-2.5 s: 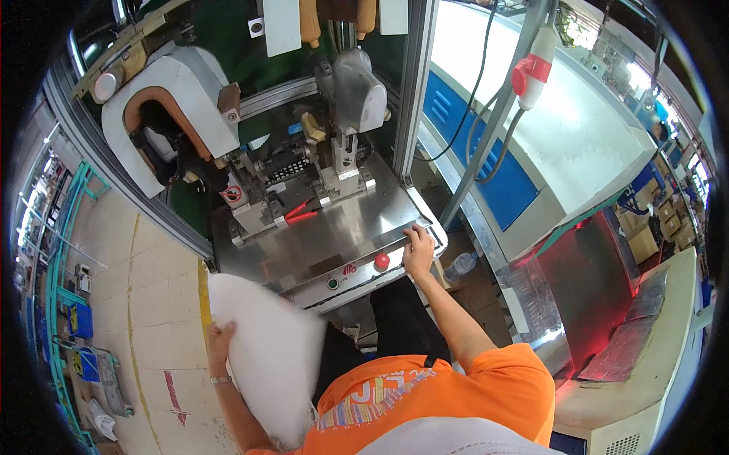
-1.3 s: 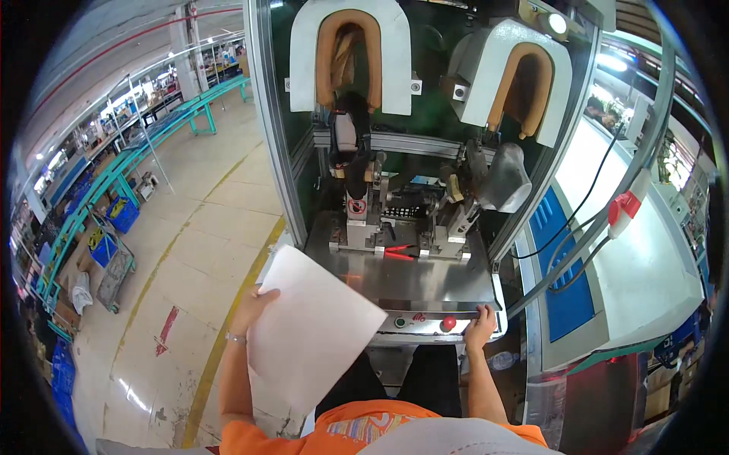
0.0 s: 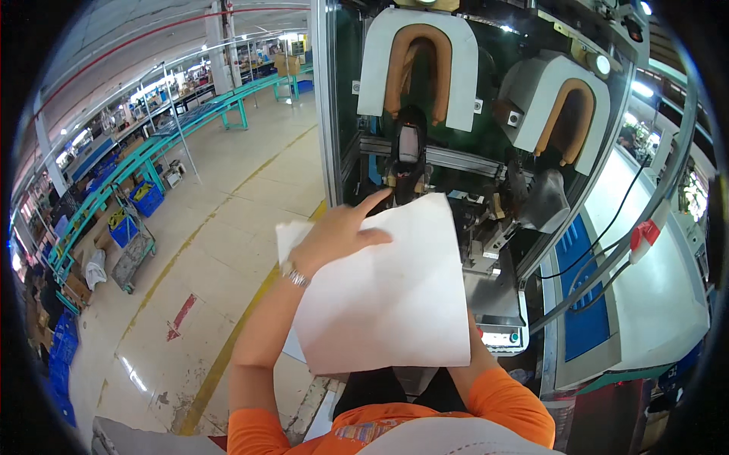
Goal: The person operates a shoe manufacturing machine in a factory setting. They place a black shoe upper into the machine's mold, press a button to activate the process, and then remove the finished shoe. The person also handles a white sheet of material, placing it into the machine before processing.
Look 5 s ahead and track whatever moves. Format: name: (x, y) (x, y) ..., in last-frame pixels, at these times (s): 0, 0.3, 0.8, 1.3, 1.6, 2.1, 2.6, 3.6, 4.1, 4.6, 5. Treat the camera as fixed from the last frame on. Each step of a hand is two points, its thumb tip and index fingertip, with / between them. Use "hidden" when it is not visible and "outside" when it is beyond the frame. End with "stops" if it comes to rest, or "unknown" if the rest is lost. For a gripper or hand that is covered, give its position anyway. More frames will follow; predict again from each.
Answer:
white sheet with shiny iridescent back: (382, 290) (396, 268) (401, 268) (380, 274) (265, 373) (262, 408) (222, 391) (260, 413) (242, 398) (275, 408) (268, 407)
left hand: (393, 241)/(385, 195) (413, 216)/(404, 173) (414, 218)/(399, 177) (343, 224)/(340, 201) (236, 324)/(234, 327) (226, 379)/(225, 382) (227, 373)/(229, 374) (232, 385)/(229, 384) (236, 373)/(235, 376) (241, 377)/(239, 382) (234, 377)/(233, 383)
right hand: (416, 205)/(410, 212) (419, 218)/(411, 223) (419, 222)/(412, 225) (417, 219)/(411, 221) (354, 307)/(350, 299) (338, 325)/(332, 313) stops

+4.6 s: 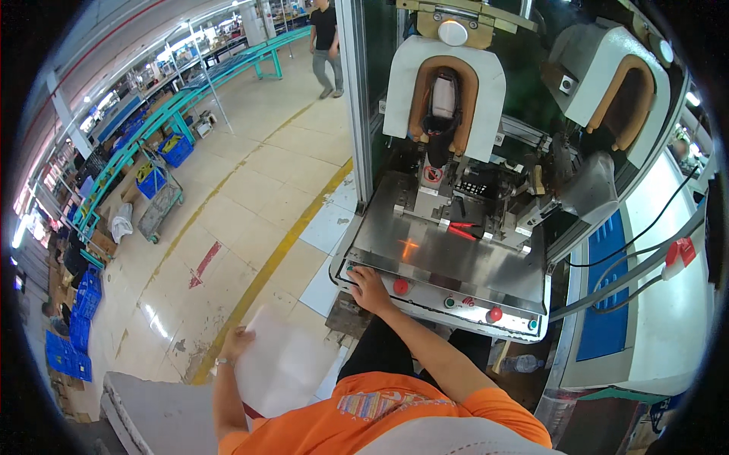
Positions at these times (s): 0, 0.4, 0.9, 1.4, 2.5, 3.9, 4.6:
white sheet with shiny iridescent back: (282, 364) (276, 362) (266, 358) (286, 337) (277, 331) (243, 282) (213, 317)
left hand: (253, 331)/(251, 336) (246, 331)/(245, 336) (250, 323)/(250, 325) (251, 304)/(253, 311) (247, 303)/(245, 311) (270, 272)/(272, 272) (250, 270)/(255, 274)
right hand: (354, 288)/(351, 272) (352, 288)/(348, 273) (361, 288)/(358, 274) (385, 309)/(391, 284) (390, 306)/(392, 284) (387, 305)/(392, 291) (456, 236)/(455, 233)

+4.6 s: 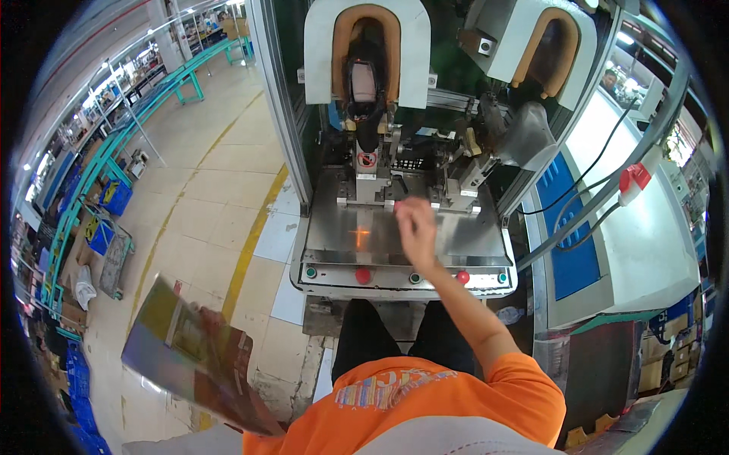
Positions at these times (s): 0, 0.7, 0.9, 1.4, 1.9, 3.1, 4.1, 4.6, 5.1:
white sheet with shiny iridescent back: (196, 356) (352, 241) (366, 251) (391, 302) (391, 302) (362, 288) (327, 306) (331, 296) (349, 293)
black shoe upper: (364, 93) (370, 93) (374, 97) (465, 250) (520, 353) hidden hidden hidden hidden
left hand: (217, 299)/(222, 301) (306, 244)/(307, 240) (320, 245)/(308, 232) (446, 264)/(454, 241) (499, 329)/(503, 329) (320, 289)/(313, 283) (306, 247)/(310, 248) (313, 250)/(316, 247) (338, 257)/(338, 255)
right hand: (404, 214)/(403, 211) (371, 59)/(372, 46) (391, 47)/(390, 38) (534, 195)/(540, 177) (552, 378)/(554, 363) (522, 340)/(526, 333) (472, 269)/(479, 258) (469, 270)/(475, 264) (468, 269)/(473, 264)

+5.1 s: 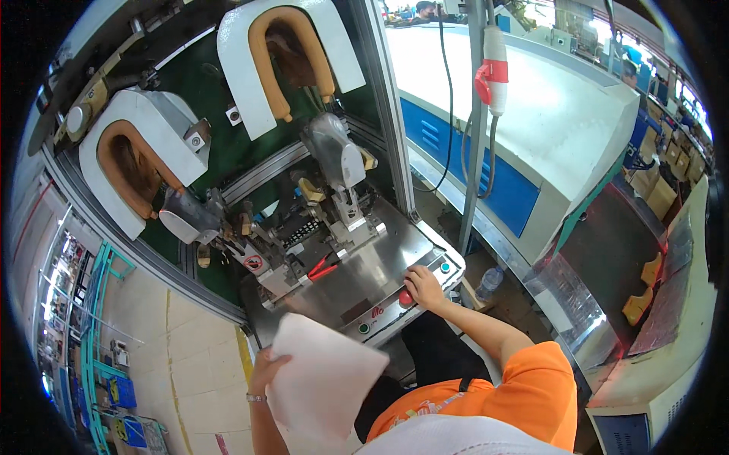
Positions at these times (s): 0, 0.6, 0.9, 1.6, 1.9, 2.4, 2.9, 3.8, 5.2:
white sheet with shiny iridescent back: (321, 375) (336, 365) (328, 366) (324, 379) (309, 395) outside outside outside (273, 446)
left hand: (288, 355)/(288, 353) (293, 340)/(295, 335) (298, 341)/(296, 337) (288, 353)/(283, 350) (270, 367)/(263, 360) outside/(236, 452) outside outside/(240, 448) (227, 447)/(223, 444)

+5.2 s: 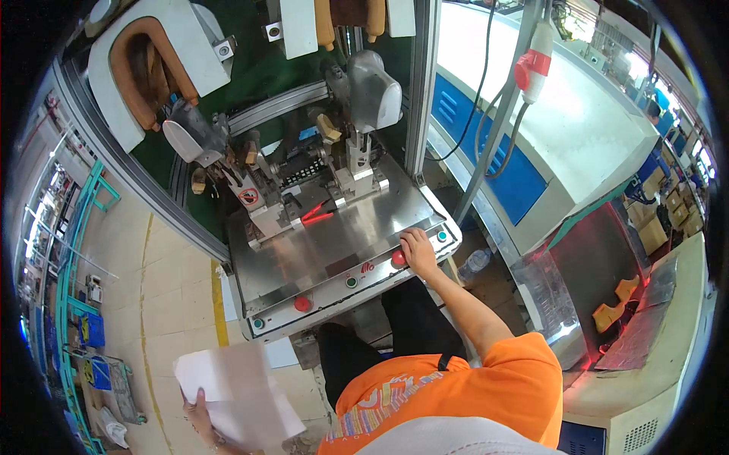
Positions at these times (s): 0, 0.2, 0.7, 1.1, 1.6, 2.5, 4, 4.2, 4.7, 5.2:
white sheet with shiny iridescent back: (239, 395) (176, 409) (251, 397) (258, 403) (247, 393) (186, 383) (169, 382) (243, 366) (169, 384) (195, 360)
left hand: (193, 392)/(189, 388) (180, 386)/(179, 379) (208, 386)/(200, 378) (209, 387)/(205, 382) (207, 387)/(205, 379) (213, 358)/(210, 358) (195, 346)/(201, 343) (200, 349)/(202, 348) (193, 351)/(194, 346) (193, 353)/(195, 348)

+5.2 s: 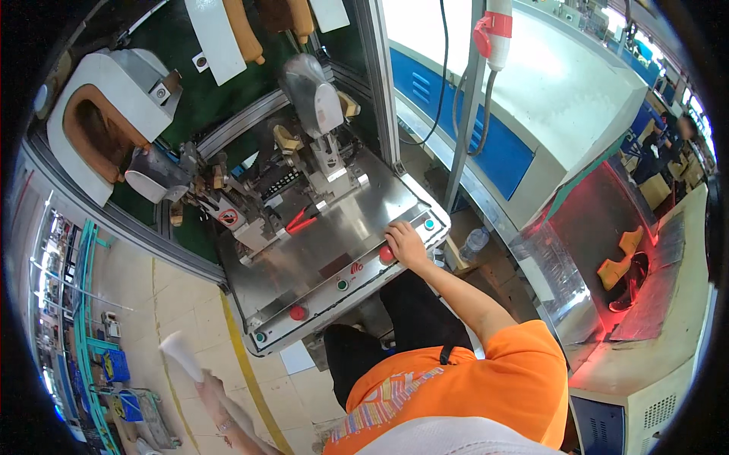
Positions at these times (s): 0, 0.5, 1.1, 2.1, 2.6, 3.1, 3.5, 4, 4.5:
white sheet with shiny iridescent back: (205, 387) (261, 390) (213, 373) (328, 315) (325, 323) (327, 320) (331, 253) (352, 247) (542, 225)
left hand: (202, 380)/(204, 375) (219, 382)/(217, 379) (234, 347)/(235, 347) (283, 291)/(282, 292) (292, 289)/(297, 294) (308, 281)/(303, 283) (290, 270)/(291, 264) (372, 296)/(375, 290) (364, 308)/(361, 301)
right hand: (385, 238)/(386, 232) (383, 238)/(384, 231) (388, 236)/(388, 231) (388, 235)/(389, 231) (388, 236)/(388, 231) (388, 236)/(388, 231) (391, 239)/(390, 230) (380, 317)/(380, 294) (487, 213)/(471, 206)

